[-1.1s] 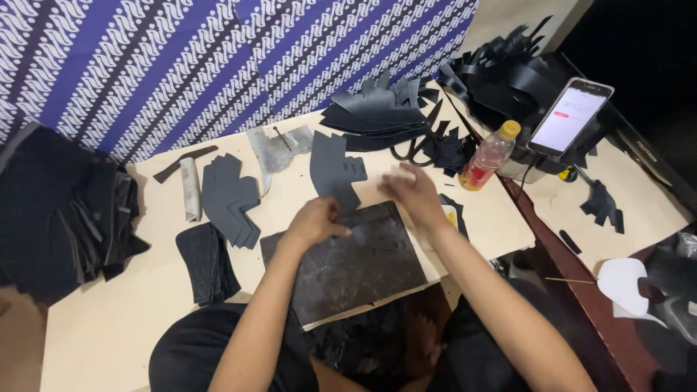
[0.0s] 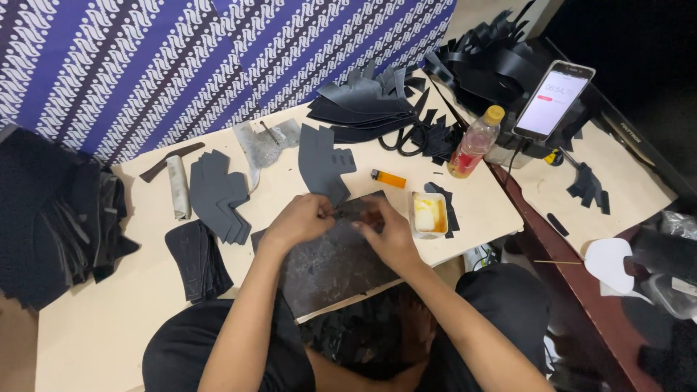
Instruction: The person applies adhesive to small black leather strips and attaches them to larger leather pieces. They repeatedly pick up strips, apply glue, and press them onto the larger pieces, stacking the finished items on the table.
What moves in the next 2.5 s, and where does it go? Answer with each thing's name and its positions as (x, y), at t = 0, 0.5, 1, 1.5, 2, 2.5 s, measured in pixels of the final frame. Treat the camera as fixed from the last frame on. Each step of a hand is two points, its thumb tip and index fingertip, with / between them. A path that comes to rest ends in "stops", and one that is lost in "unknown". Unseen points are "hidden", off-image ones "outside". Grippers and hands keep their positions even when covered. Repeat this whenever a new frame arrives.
small black leather strip: (350, 211) (368, 218) (360, 206) (382, 198) (392, 194) (387, 194)
left hand: (334, 219)/(329, 218) (307, 195)/(312, 195) (353, 193)/(354, 195) (332, 173)/(321, 164) (326, 171)/(323, 162) (313, 157)/(313, 155)
right hand: (356, 226)/(363, 201) (363, 226)/(367, 209) (364, 219)/(369, 202) (394, 204)/(393, 198) (401, 201)/(404, 191) (397, 202)/(401, 190)

